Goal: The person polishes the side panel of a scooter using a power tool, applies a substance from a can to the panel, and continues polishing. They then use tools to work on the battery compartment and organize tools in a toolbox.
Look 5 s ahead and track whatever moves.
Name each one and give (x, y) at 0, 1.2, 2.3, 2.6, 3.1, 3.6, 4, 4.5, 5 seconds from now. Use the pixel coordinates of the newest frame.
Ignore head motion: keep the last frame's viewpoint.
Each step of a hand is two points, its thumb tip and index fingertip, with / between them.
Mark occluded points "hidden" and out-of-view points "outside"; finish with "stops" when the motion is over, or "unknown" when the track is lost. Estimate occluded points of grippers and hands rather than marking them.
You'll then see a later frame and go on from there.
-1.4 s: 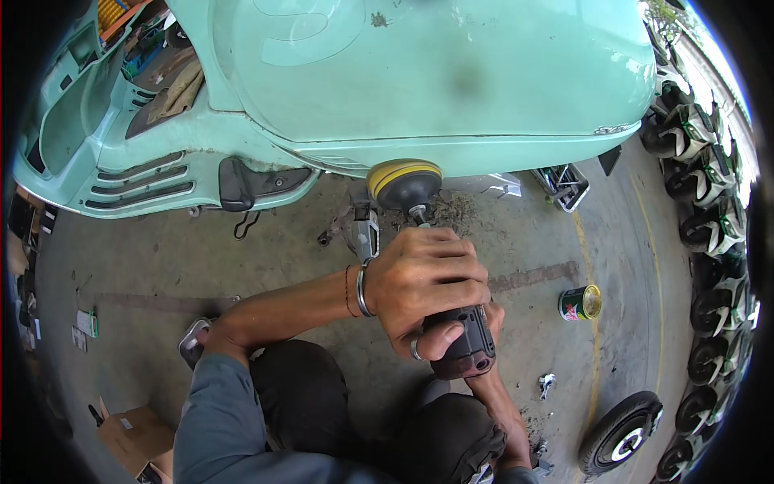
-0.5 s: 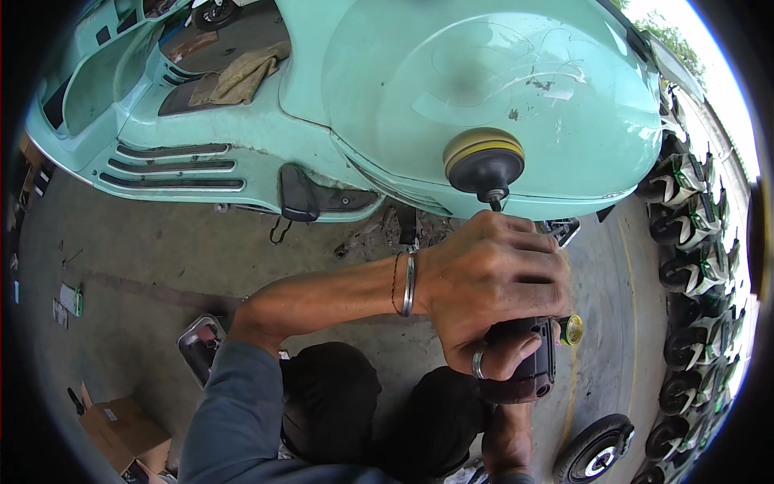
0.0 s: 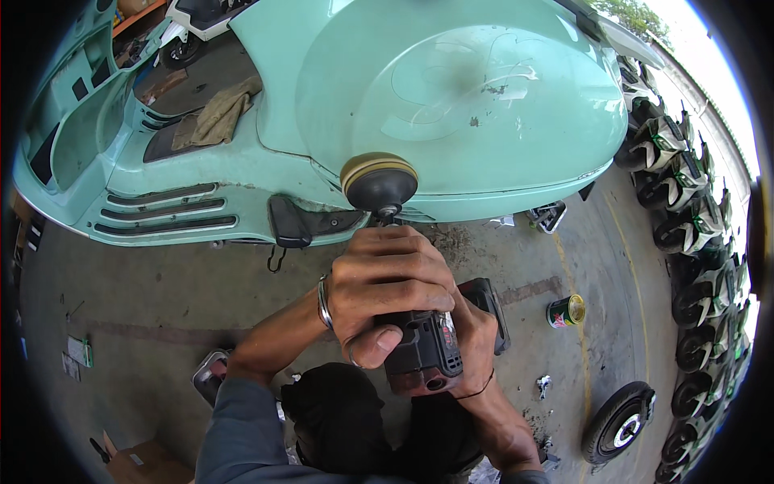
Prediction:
cordless drill with yellow polishing pad: (409, 296) (400, 293) (445, 282) (500, 280) (577, 254) (602, 231) (614, 221) (599, 217) (535, 246)
left hand: (406, 334)/(446, 298) (384, 337)/(439, 292) (436, 323)/(499, 269) (527, 313)/(556, 267) (618, 281)/(618, 242) (636, 253)/(642, 229) (650, 233)/(649, 209) (642, 240)/(640, 205) (574, 281)/(583, 220)
right hand: (416, 328)/(435, 295) (415, 330)/(439, 304) (443, 325)/(478, 299) (492, 314)/(515, 290) (555, 296)/(570, 259) (571, 280)/(605, 244) (598, 247)/(648, 210) (568, 289)/(584, 244) (523, 306)/(547, 259)

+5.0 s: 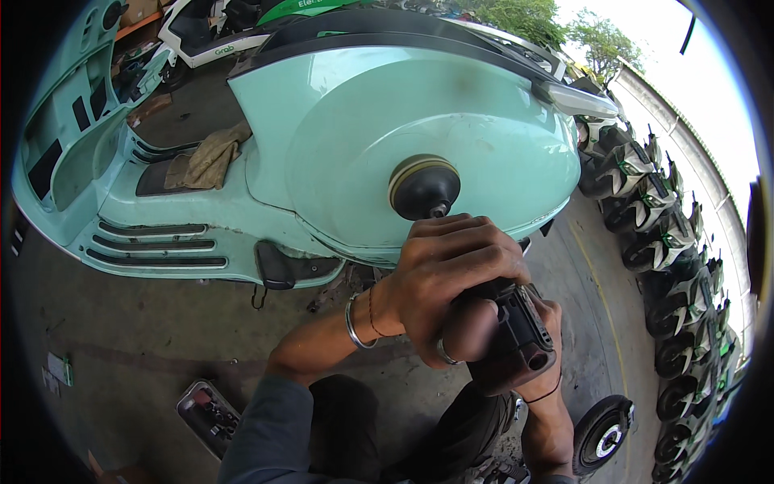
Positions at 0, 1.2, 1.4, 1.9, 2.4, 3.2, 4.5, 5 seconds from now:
cordless drill with yellow polishing pad: (478, 290) (446, 324) (420, 333) (380, 330) (457, 245) (560, 78) (625, 176) (643, 132)
left hand: (496, 317)/(513, 271) (449, 352)/(473, 324) (409, 361)/(440, 330) (342, 350)/(398, 312) (414, 323)/(441, 291) (535, 212)/(520, 260) (601, 249)/(570, 262) (635, 209)/(605, 228)
right hand: (473, 335)/(493, 297) (446, 348)/(455, 324) (425, 350)/(434, 337) (402, 349)/(421, 325) (428, 354)/(443, 324) (455, 387)/(456, 346) (467, 330)/(471, 320) (535, 312)/(528, 296)

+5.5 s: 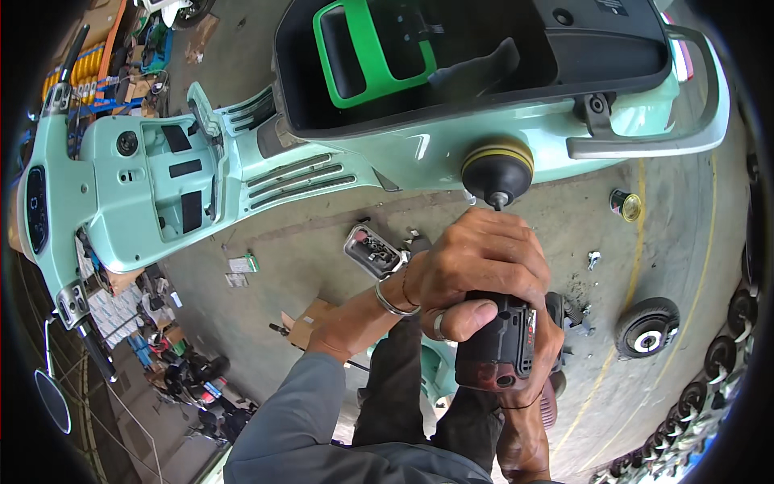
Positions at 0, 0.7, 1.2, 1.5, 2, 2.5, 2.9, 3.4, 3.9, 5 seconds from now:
cordless drill with yellow polishing pad: (497, 284) (357, 257) (384, 272) (480, 327) (568, 266) (556, 243) stops
left hand: (493, 316)/(533, 300) (311, 260)/(359, 261) (353, 274)/(398, 271) (491, 388)/(516, 338) (557, 267)/(573, 267) (542, 255)/(545, 253) (537, 257)/(539, 254) (622, 225)/(617, 212) (629, 110)/(624, 96) unknown
right hand: (494, 317)/(514, 287) (394, 297)/(402, 283) (401, 321)/(422, 292) (465, 362)/(489, 329) (578, 289)/(591, 268) (572, 228)/(573, 218) (579, 254)/(581, 246) (626, 287)/(623, 287) (659, 240)/(654, 243) unknown

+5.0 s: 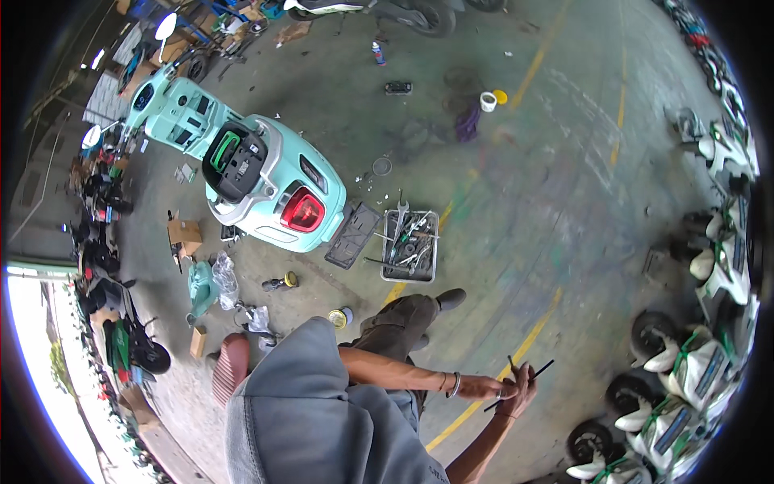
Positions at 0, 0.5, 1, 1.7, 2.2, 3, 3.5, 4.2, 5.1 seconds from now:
metal T-handle socket wrench: (515, 382) (541, 193) (526, 71) (198, 118) (183, 169) (185, 168) (201, 165) (191, 168) (203, 178)
left hand: (512, 388)/(509, 393) (513, 210)/(501, 216) (378, 129)/(377, 140) (267, 179)/(273, 197) (272, 181)/(276, 194) (247, 177)/(245, 191) (222, 169)/(220, 178) (192, 169)/(187, 176) (231, 186)/(223, 192)
right hand: (526, 365)/(521, 367) (562, 330)/(556, 336) (527, 63)/(528, 70) (195, 112)/(197, 112) (179, 168)/(180, 166) (181, 182)/(182, 173) (169, 154)/(182, 163) (172, 170)/(173, 178) (173, 164)/(183, 165)

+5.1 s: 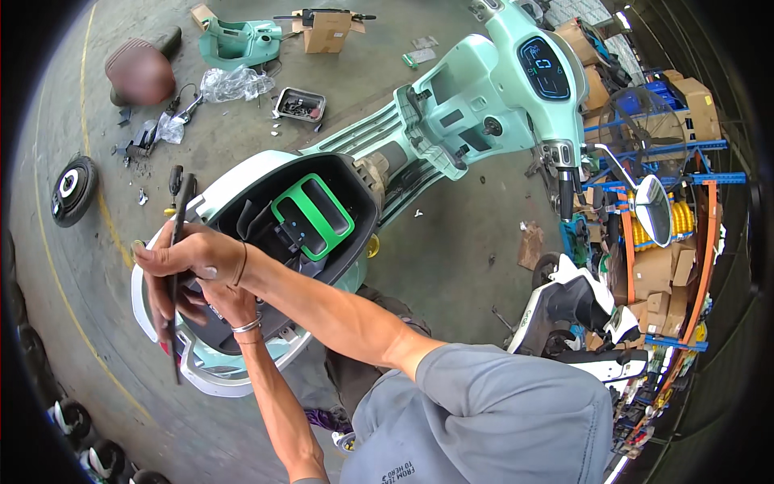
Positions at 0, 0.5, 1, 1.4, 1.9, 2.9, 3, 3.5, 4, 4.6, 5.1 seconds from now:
metal T-handle socket wrench: (184, 276) (149, 263) (187, 251) (171, 256) (211, 233) (199, 224) (198, 229) (210, 223) (226, 206) (213, 229) (204, 227)
left hand: (205, 274)/(189, 268) (214, 249)/(194, 238) (225, 254)/(212, 236) (210, 259)/(197, 245) (231, 237)/(213, 224) (210, 215)/(197, 217) (211, 216)/(196, 216) (221, 213)/(197, 210) (230, 212)/(206, 207) (229, 209)/(208, 206) (220, 208)/(201, 203)
right hand: (155, 283)/(157, 308) (188, 300)/(176, 303) (164, 219)/(185, 266) (153, 263)/(156, 240) (184, 212)/(161, 222) (161, 228)/(213, 184) (150, 233)/(199, 218) (158, 228)/(165, 155) (156, 216)/(154, 219) (164, 263)/(148, 245) (170, 265)/(166, 221)

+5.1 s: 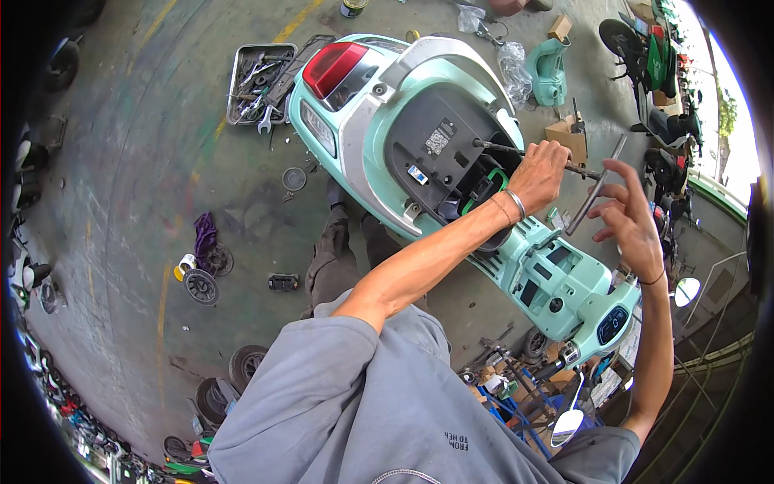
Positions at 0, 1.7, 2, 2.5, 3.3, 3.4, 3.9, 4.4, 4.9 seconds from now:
metal T-handle socket wrench: (550, 161) hidden (157, 261) outside (256, 78) (256, 82) (258, 72) hidden hidden
open green tin can of polishing compound: (353, 6) (353, 6) (353, 6) (353, 6) (353, 6) (353, 6) outside (242, 99) (255, 166)
left hand: (558, 173)/(567, 162) (193, 283)/(197, 288) (157, 264)/(161, 277) outside/(174, 5) outside outside outside/(348, 1) (226, 75)/(254, 88) (238, 157)/(260, 169)
right hand: (610, 204)/(604, 178) (258, 41)/(265, 30) (295, 187)/(304, 187) outside (240, 67)/(235, 69) (252, 77)/(246, 81) (207, 65)/(202, 80) (283, 155)/(287, 180) (237, 195)/(240, 209)

